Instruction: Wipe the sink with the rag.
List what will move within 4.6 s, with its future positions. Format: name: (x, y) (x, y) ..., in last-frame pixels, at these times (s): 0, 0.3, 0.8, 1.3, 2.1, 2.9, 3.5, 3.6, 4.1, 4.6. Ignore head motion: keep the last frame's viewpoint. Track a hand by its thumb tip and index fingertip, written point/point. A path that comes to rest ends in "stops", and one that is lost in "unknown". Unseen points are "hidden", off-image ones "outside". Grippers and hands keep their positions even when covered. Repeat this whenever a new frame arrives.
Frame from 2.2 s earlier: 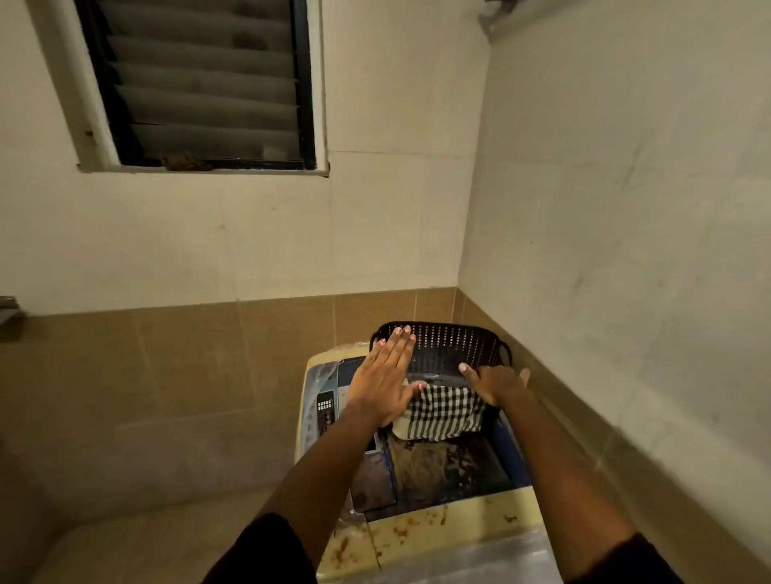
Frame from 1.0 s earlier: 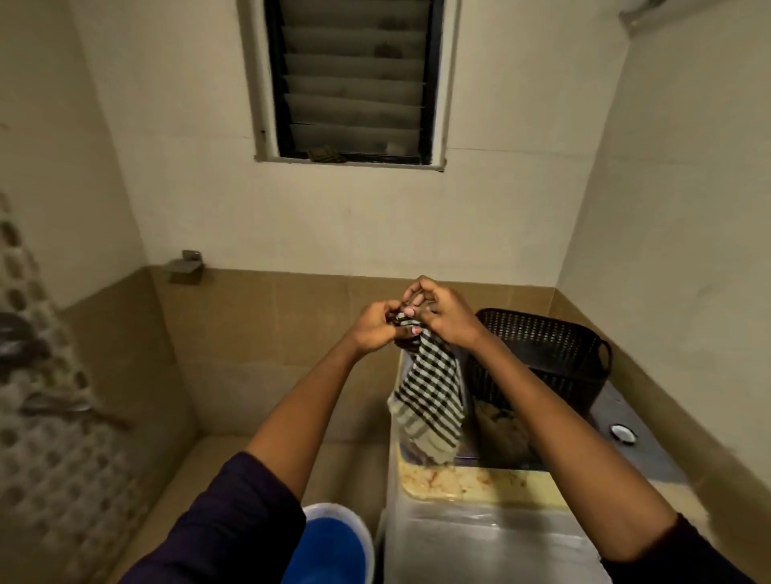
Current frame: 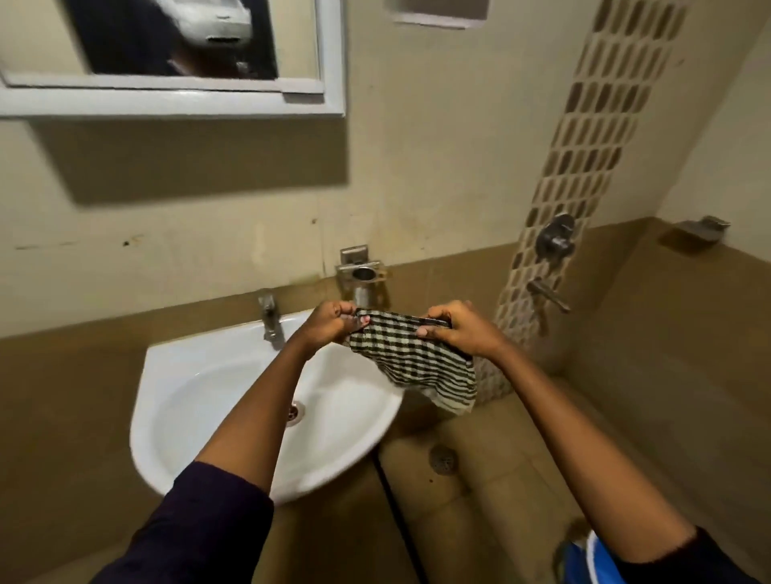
black and white checkered rag: (416, 355) (391, 386) (375, 371) (350, 328) (294, 353) (178, 430) (220, 470) (256, 486) (289, 480) (333, 372)
left hand: (367, 321)/(367, 324) (339, 345)/(343, 348) (350, 341)/(349, 346) (310, 351)/(315, 349) (218, 361)/(224, 356) (130, 383)/(133, 384) (177, 424)/(180, 421) (201, 424)/(206, 424) (230, 426)/(229, 436) (228, 419)/(229, 436)
right hand: (417, 331)/(425, 336) (386, 338)/(394, 348) (365, 385)/(377, 361) (334, 330)/(348, 313) (272, 358)/(274, 351) (132, 455)/(135, 432) (172, 503)/(168, 479) (242, 504)/(234, 478) (288, 502)/(279, 473) (346, 381)/(330, 383)

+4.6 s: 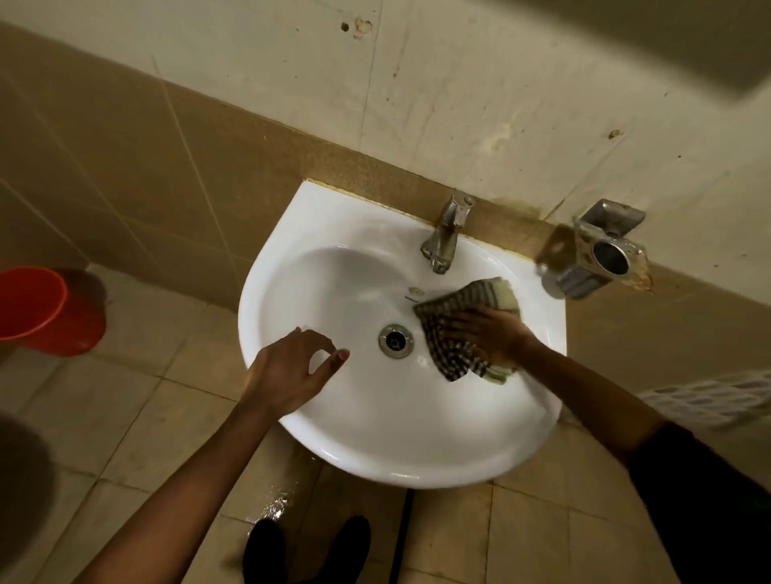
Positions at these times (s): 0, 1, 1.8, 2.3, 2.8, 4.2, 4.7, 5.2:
black and white checkered rag: (466, 328) (472, 367) (465, 339) (461, 324) (437, 332) (434, 464) (664, 335) hidden
left hand: (347, 352)/(336, 350) (345, 347)/(333, 298) (346, 343)/(323, 288) (346, 345)/(324, 288) (345, 345)/(323, 289) (343, 346)/(327, 298) unknown
right hand: (479, 356)/(458, 341) (456, 408)/(444, 386) unknown

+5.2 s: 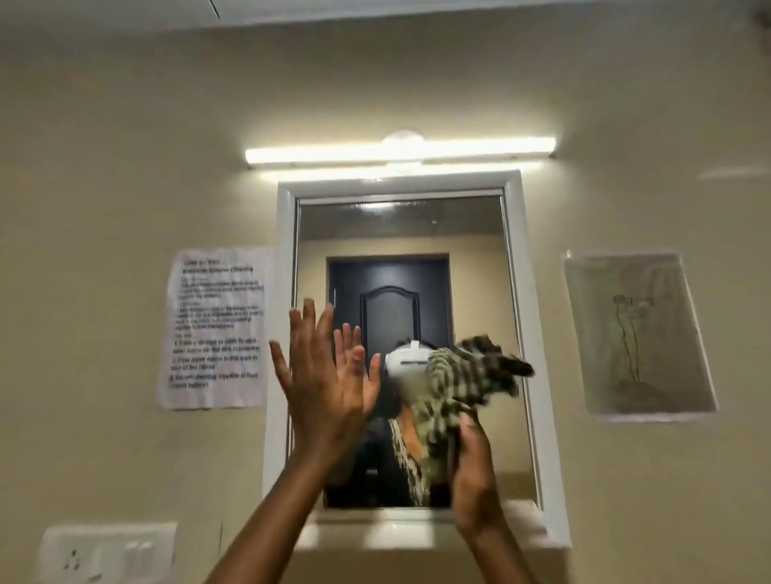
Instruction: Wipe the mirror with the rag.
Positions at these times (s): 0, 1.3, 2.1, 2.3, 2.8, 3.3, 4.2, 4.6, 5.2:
black and white checkered rag: (458, 388) (474, 200) (419, 215) (316, 229) (307, 341) (353, 234) (350, 413) (479, 254) (417, 410)
left hand: (362, 350)/(333, 307) (305, 249)/(269, 229) (295, 248)/(262, 230) (288, 255)/(253, 231) (221, 252)/(205, 236) (290, 269)/(273, 232) (341, 330)/(341, 286) (340, 333)/(343, 291) (337, 325)/(325, 273)
right hand: (433, 435)/(416, 396) (460, 173)/(485, 173) (388, 218)/(419, 168) (292, 240)/(283, 206) (275, 353)/(266, 334) (330, 233)/(327, 198) (334, 425)/(328, 387) (450, 254)/(457, 217) (383, 406)/(391, 359)

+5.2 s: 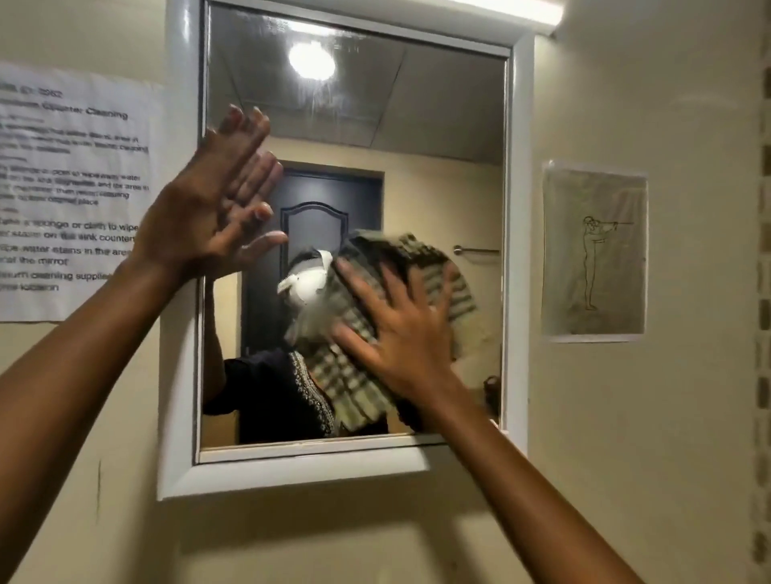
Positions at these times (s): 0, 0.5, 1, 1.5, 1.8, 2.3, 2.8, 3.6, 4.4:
black and white checkered rag: (383, 328) (421, 373) (244, 264) (228, 446) (414, 437) (477, 399) (493, 293) (349, 522) outside
left hand: (279, 199)/(259, 116) (268, 197)/(253, 115) (233, 118)/(233, 65) (257, 242)/(262, 193) (338, 382)/(327, 319) (401, 422)/(373, 358) (400, 418)/(368, 352) (402, 434)/(376, 360) outside
right hand: (338, 322)/(350, 262) (383, 359)/(421, 315) (193, 272)/(204, 225) (212, 479)/(209, 433) (430, 475)/(391, 434) (467, 392)/(485, 338) (511, 275)/(517, 284) (344, 560)/(355, 508) outside

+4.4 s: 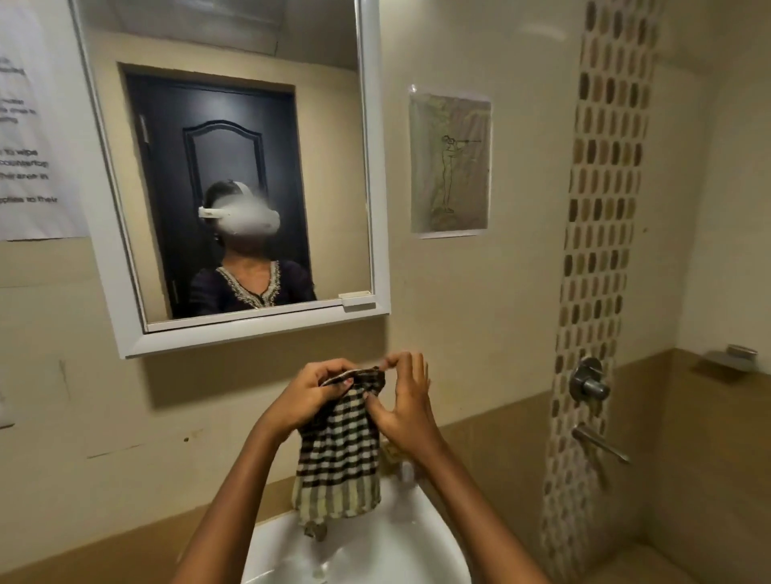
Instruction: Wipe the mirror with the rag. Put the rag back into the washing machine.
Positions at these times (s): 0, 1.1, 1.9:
black and white checkered rag: (339, 446) outside hidden
left hand: (353, 380)/(367, 379) outside unknown
right hand: (365, 391)/(375, 363) outside unknown

